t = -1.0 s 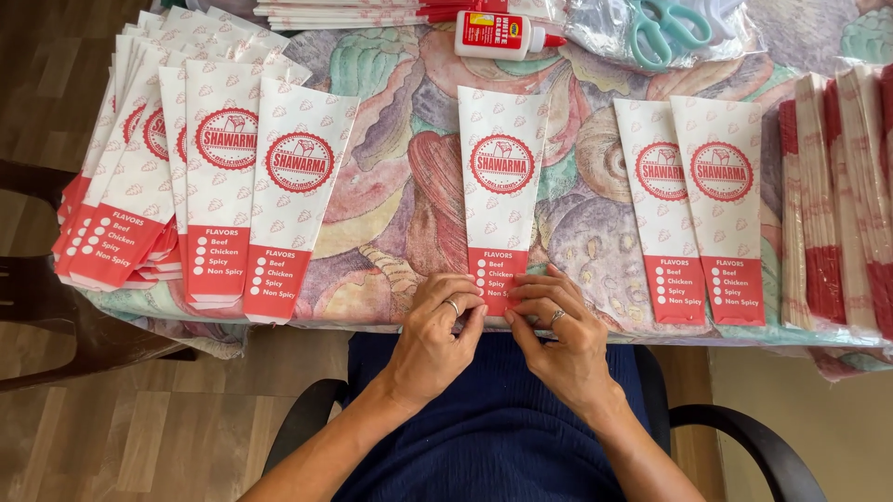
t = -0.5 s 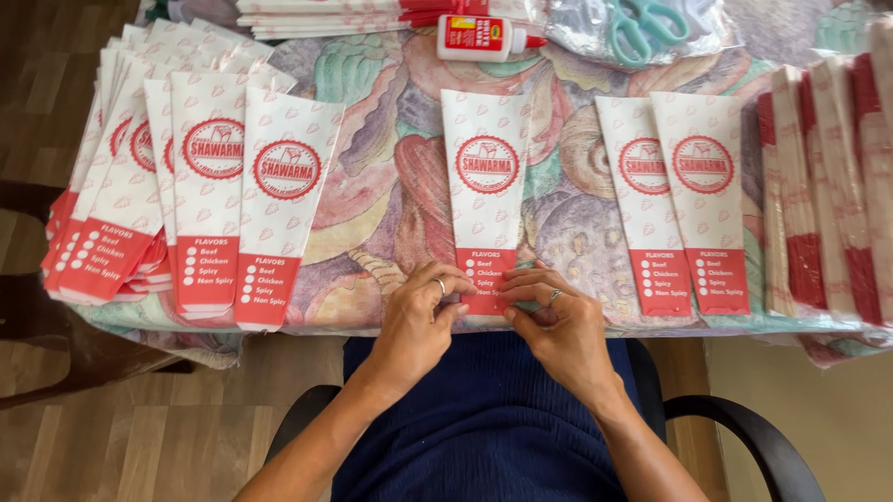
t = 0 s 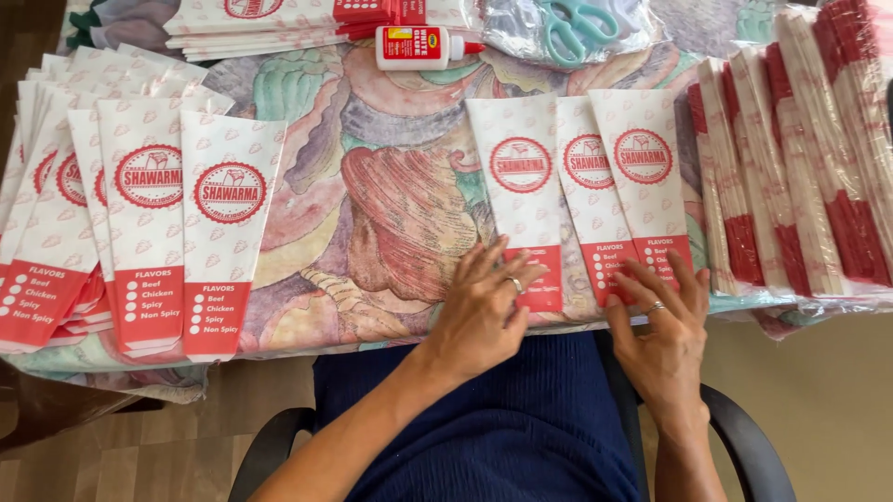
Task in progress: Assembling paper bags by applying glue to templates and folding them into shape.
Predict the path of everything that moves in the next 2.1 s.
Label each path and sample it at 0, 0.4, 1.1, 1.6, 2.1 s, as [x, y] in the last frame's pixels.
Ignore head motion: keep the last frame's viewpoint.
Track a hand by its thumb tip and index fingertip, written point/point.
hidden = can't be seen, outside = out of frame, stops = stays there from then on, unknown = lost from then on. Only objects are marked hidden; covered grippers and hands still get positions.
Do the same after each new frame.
red and white shawarma paper bag: [522, 201] [543, 200] stops
red and white shawarma paper bag: [226, 231] [226, 231] [323, 213] [487, 207] [483, 208]
red and white shawarma paper bag: [148, 218] [148, 218] [243, 204] [358, 197] [358, 197]
red and white shawarma paper bag: [98, 213] [98, 213] [157, 228] [233, 192] [233, 192]
left hand: [527, 309]/[547, 271] [550, 304]/[560, 260] [315, 270]/[310, 231] [493, 259]/[470, 210] [485, 324]/[484, 310]
right hand: [611, 295]/[614, 277] [612, 289]/[618, 273] [539, 308]/[523, 289] [538, 310]/[528, 289] [502, 334]/[502, 314]

